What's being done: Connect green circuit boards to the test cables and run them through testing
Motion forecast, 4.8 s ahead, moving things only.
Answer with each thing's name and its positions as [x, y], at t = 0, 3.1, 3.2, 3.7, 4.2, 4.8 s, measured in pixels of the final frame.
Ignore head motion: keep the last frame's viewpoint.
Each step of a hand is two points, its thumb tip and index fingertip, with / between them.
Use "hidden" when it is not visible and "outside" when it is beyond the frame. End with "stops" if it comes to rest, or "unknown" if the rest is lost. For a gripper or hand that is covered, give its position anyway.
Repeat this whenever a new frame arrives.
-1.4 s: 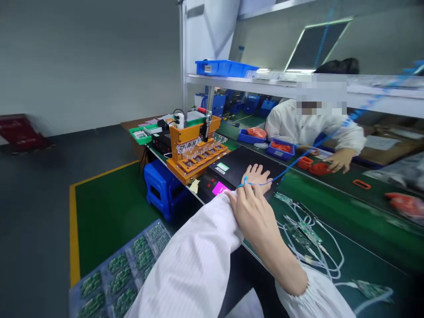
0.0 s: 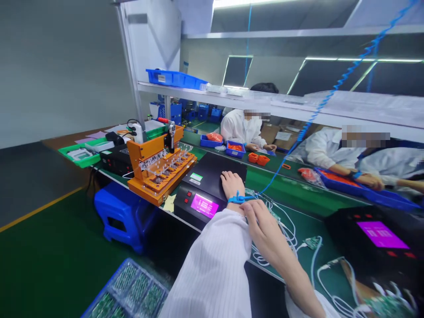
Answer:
left hand: [233, 177]/[232, 176] [245, 189]/[236, 186] [245, 196]/[236, 188] [222, 177]/[217, 173] [217, 174]/[213, 170] [216, 175]/[215, 171]
right hand: [246, 207]/[241, 218] [216, 189]/[219, 187] [218, 190]/[218, 188] [236, 277]/[235, 282] outside/[251, 295] [225, 280]/[243, 276]

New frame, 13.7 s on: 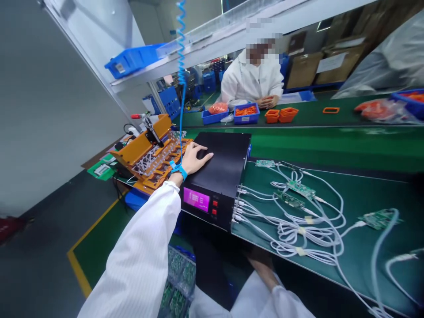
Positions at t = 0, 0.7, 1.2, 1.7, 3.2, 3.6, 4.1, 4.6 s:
green circuit board: [290, 201] [290, 201] [290, 201] [290, 201] [290, 201] [297, 199] [320, 210] [350, 204]
bunch of white test cables: [301, 232] [301, 232] [301, 232] [301, 232] [301, 232] [301, 232] [300, 237] [319, 236]
left hand: [212, 155]/[208, 150] [201, 148]/[204, 149] [201, 149]/[205, 149] [201, 149]/[205, 149] [203, 147]/[202, 149] [280, 189]/[271, 178] [303, 204]/[303, 219] [334, 218]/[335, 227]

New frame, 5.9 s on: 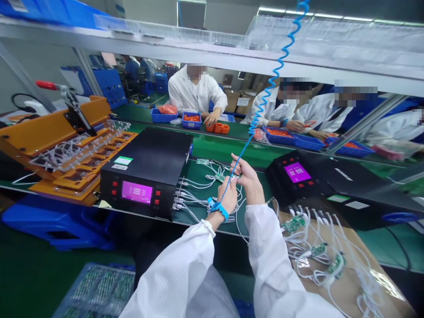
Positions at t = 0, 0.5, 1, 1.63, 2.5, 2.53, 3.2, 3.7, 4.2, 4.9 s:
green circuit board: [236, 170] [246, 159] [227, 175] [236, 182] [241, 171] [240, 170] [236, 165] [239, 152] [222, 157] [231, 164]
green circuit board: [221, 177] [221, 177] [221, 178] hidden hidden hidden [229, 168] [235, 155] [221, 157] [229, 164]
bunch of white test cables: [229, 200] [222, 203] [224, 204] [229, 207] [231, 207] [232, 207] [231, 207] [230, 209] [225, 208] [224, 206]
left hand: [234, 177]/[237, 184] [212, 172]/[215, 181] [217, 173]/[217, 179] [224, 173]/[223, 184] [224, 175]/[230, 186] [225, 174]/[231, 184] [232, 171]/[234, 184] [224, 174]/[227, 184] [222, 177]/[217, 173] [219, 160]/[223, 162]
right hand: [228, 152]/[241, 163] [231, 156]/[243, 161] [223, 182]/[225, 177] [230, 183]/[231, 180] [230, 166]/[235, 172] [229, 165]/[234, 172] [225, 159]/[234, 169] [237, 143]/[239, 152] [215, 158]/[219, 158] [229, 165]/[224, 161]

